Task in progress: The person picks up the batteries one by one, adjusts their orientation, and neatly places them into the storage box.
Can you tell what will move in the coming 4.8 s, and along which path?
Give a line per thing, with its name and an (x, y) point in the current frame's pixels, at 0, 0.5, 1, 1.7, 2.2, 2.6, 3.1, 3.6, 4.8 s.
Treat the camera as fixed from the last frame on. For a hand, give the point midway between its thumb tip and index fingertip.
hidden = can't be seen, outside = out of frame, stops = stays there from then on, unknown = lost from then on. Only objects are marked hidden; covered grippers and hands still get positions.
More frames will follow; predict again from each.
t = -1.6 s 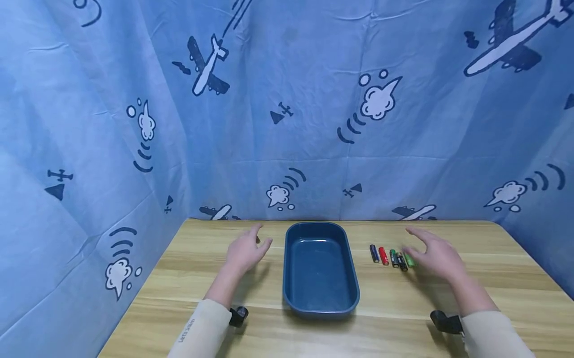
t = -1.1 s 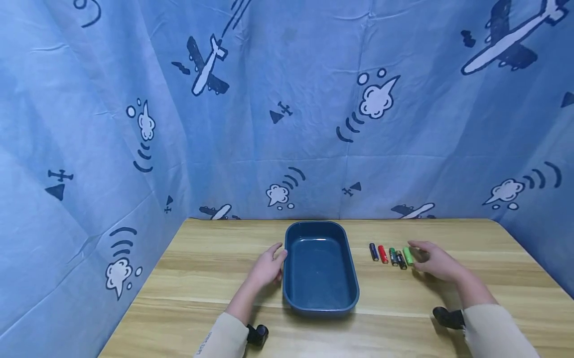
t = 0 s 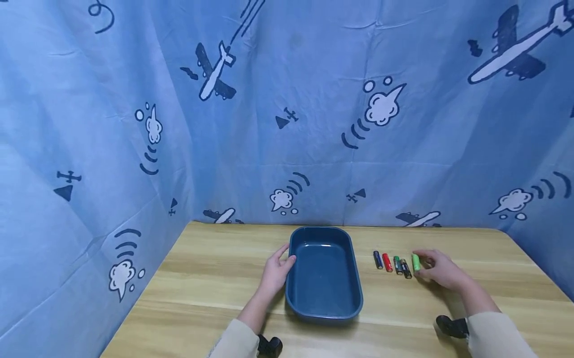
light green battery: (416, 263) (418, 258) (415, 251) (400, 242) (389, 238) (382, 236) (374, 234) (363, 231) (333, 229)
right hand: (422, 263) (427, 260) (424, 254) (407, 242) (396, 237) (390, 235) (382, 233) (371, 231) (343, 229)

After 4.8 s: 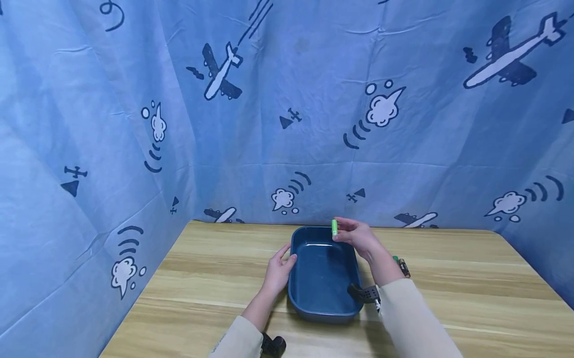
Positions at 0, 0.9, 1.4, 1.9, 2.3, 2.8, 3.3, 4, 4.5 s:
light green battery: (335, 228) (315, 235) (305, 245) (305, 248) (304, 252) stops
right hand: (344, 228) (324, 236) (314, 245) (314, 248) (313, 253) (311, 255) (312, 255) (312, 255) (315, 249)

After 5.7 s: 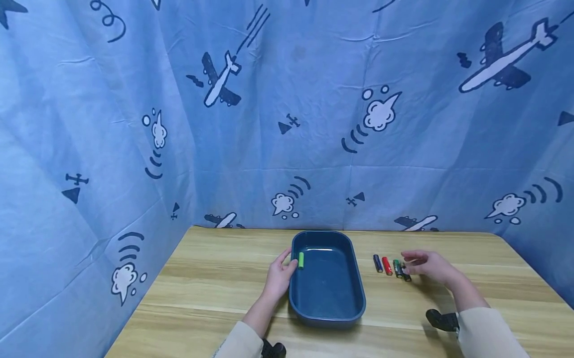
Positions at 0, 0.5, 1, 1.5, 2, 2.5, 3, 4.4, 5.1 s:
black battery with gold end: (405, 273) (405, 273) (405, 272) (406, 269) (408, 257) (400, 247) (396, 247) (386, 240) (381, 239)
right hand: (412, 263) (412, 271) (412, 272) (415, 269) (417, 259) (408, 250) (405, 249) (392, 242) (388, 240)

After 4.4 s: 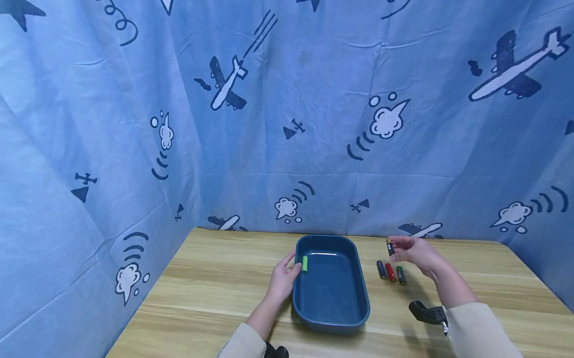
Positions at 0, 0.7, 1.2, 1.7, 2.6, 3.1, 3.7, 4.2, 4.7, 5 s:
black battery with gold end: (390, 248) (386, 246) (381, 244) (377, 243) (365, 240) (359, 239) (348, 237) (342, 237) (334, 237) (331, 236)
right hand: (397, 249) (392, 247) (387, 245) (384, 244) (373, 241) (367, 239) (357, 238) (351, 237) (344, 237) (340, 237)

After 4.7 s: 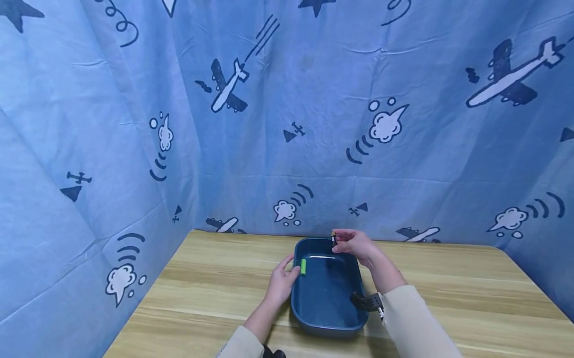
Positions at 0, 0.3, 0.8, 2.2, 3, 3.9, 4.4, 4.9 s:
black battery with gold end: (334, 240) (331, 239) (327, 239) (310, 261) (309, 266) stops
right hand: (342, 239) (339, 240) (334, 240) (320, 262) (318, 267) (322, 263) (370, 226) (404, 261)

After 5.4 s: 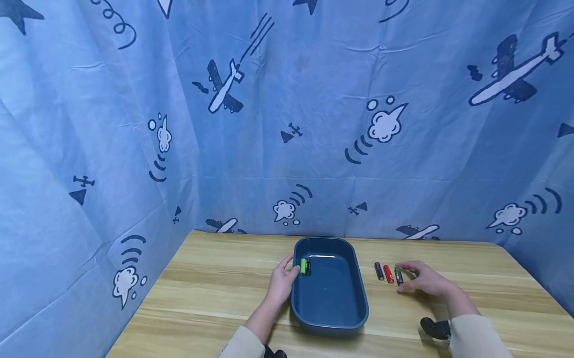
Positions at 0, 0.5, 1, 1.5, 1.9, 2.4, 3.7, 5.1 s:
dark green and black battery: (398, 275) (399, 276) (409, 267) (405, 253) (390, 249) (384, 246) (350, 240) (321, 240)
right hand: (405, 276) (405, 277) (417, 269) (413, 255) (397, 251) (391, 247) (359, 240) (330, 241)

